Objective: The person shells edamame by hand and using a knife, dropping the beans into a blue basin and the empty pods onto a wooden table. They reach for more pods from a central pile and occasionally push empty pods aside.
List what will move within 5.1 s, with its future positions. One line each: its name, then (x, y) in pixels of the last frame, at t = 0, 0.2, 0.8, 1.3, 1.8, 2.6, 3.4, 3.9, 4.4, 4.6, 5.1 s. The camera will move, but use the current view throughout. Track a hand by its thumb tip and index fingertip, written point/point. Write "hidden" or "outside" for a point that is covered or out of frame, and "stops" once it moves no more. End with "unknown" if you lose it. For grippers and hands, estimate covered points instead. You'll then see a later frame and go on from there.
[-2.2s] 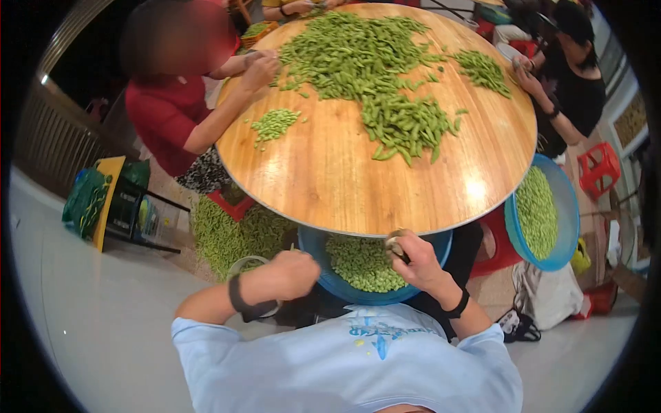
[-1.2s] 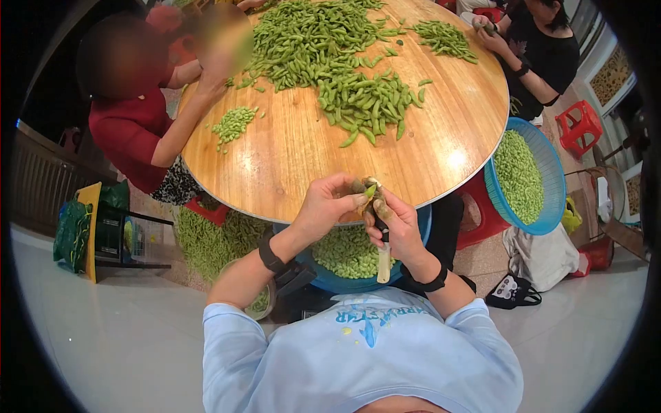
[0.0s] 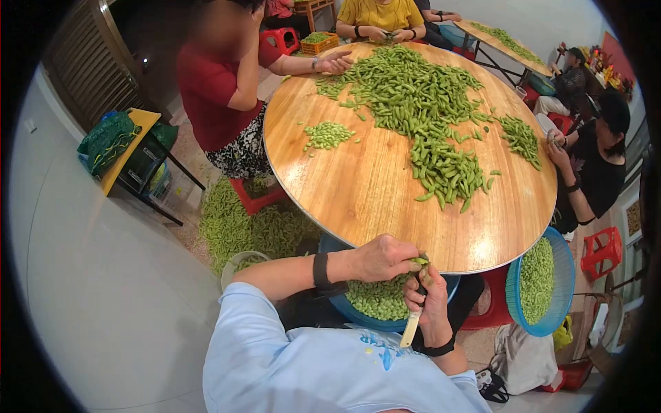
small knife with cream handle: (414, 315) (413, 311) (423, 314) (409, 323) (434, 307) (429, 299) (426, 296) (428, 307) (421, 299) (432, 271) (422, 284)
green edamame pod: (419, 261) (427, 257) (422, 272) (391, 275) hidden hidden hidden hidden hidden hidden hidden
green edamame pod: hidden hidden hidden hidden (428, 190) (438, 246) (433, 248) (432, 252) (428, 257) (423, 261) (413, 273)
left hand: (416, 268)/(419, 259) (422, 258)/(424, 258) (411, 273)/(421, 270) (384, 284)/(384, 269) (426, 197)/(425, 190) (429, 251)/(433, 245) (423, 249)/(429, 242) (424, 253)/(426, 244) (416, 263)/(421, 258) (411, 270)/(414, 262) (403, 276)/(409, 272)
right hand: (425, 271)/(419, 271) (429, 269)/(423, 259) (427, 281)/(425, 264) (399, 288)/(390, 271) (442, 273)/(432, 263) (443, 259)/(435, 243) (438, 260)/(431, 245) (441, 261)/(431, 256) (427, 265)/(429, 252) (425, 262)/(432, 248) (416, 282)/(418, 273)

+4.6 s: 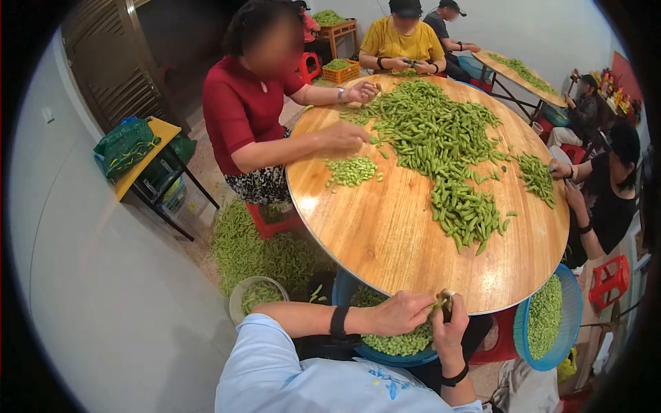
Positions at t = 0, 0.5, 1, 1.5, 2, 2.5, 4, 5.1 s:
small knife with cream handle: (446, 313) (436, 325) (443, 334) (429, 333) (439, 341) (439, 332) (437, 350) (437, 350)
green edamame pod: (438, 304) (428, 314) (428, 324) hidden hidden hidden hidden hidden
green edamame pod: hidden hidden hidden hidden (434, 213) (451, 276) (447, 289) (433, 312)
left hand: (427, 312)/(430, 304) (418, 317)/(424, 313) (422, 329)/(431, 320) (357, 276)/(361, 270) (433, 206)/(428, 203) (442, 279)/(443, 280) (445, 295)/(435, 295) (428, 306)/(437, 308)
right hand: (440, 304)/(448, 292) (430, 323)/(433, 315) (437, 332)/(441, 326) (422, 332)/(422, 326) (435, 327)/(433, 317) (455, 296)/(450, 277) (450, 302)/(445, 291) (443, 314)/(441, 301)

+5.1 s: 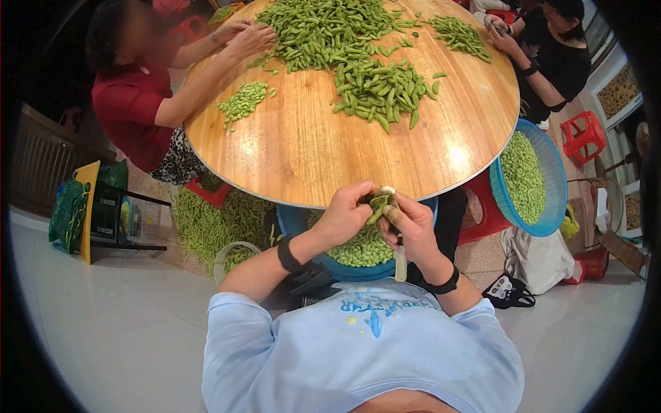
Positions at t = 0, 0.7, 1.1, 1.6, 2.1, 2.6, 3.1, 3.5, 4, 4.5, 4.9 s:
small knife with cream handle: (400, 254) (403, 260) (401, 259) (400, 258) (403, 261) (390, 264) (394, 217) (388, 217) (394, 221) (400, 238) (384, 241)
green edamame pod: hidden hidden (383, 200) (383, 199) (381, 203) (376, 198) (378, 202) (357, 227) hidden hidden hidden
green edamame pod: hidden hidden hidden hidden hidden hidden hidden hidden hidden (325, 123) (363, 175)
left hand: (368, 205)/(381, 204) (378, 223)/(384, 208) (378, 207)/(375, 206) (375, 208)/(379, 206) (366, 202)/(376, 204) (364, 216)/(363, 208) (369, 219)/(366, 215) (344, 245)/(339, 243) (327, 129)/(329, 124) (327, 128)/(327, 127) (354, 175)/(356, 168)
right hand: (389, 210)/(380, 196) (390, 215)/(377, 212) (395, 217)/(377, 199) (394, 215)/(378, 196) (395, 211)/(380, 203) (386, 207)/(371, 196) (384, 207)/(385, 186) (382, 217)/(379, 203) (380, 224)/(383, 211) (397, 197)/(382, 190) (381, 192)/(367, 179)

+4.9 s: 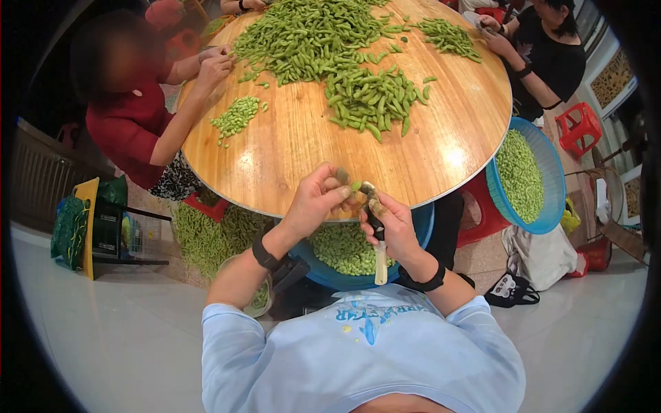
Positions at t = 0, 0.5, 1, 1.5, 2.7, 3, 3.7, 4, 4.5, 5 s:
small knife with cream handle: (380, 251) (380, 252) (375, 224) (379, 236) (394, 254) (392, 254) (392, 263) (388, 249) (382, 213) (380, 230)
green edamame pod: (355, 187) (357, 197) (364, 213) hidden hidden hidden hidden hidden hidden hidden
green edamame pod: hidden hidden hidden hidden (384, 188) (378, 192) (372, 194) (375, 196) (367, 218) hidden
left hand: (347, 187)/(348, 180) (351, 199)/(357, 197) (357, 207)/(360, 207) (302, 246)/(298, 242) (374, 196)/(375, 188) (366, 198)/(365, 189) (359, 207)/(362, 194) (365, 203)/(366, 204) (362, 228)/(359, 223) (324, 129)/(322, 129)
right hand: (374, 202)/(360, 190) (371, 208)/(356, 193) (367, 222)/(367, 199) (368, 242)/(367, 230) (395, 204)/(380, 193) (389, 204)/(376, 196) (385, 203)/(371, 196) (381, 207)/(373, 199) (378, 217)/(378, 202) (369, 236)/(370, 225)

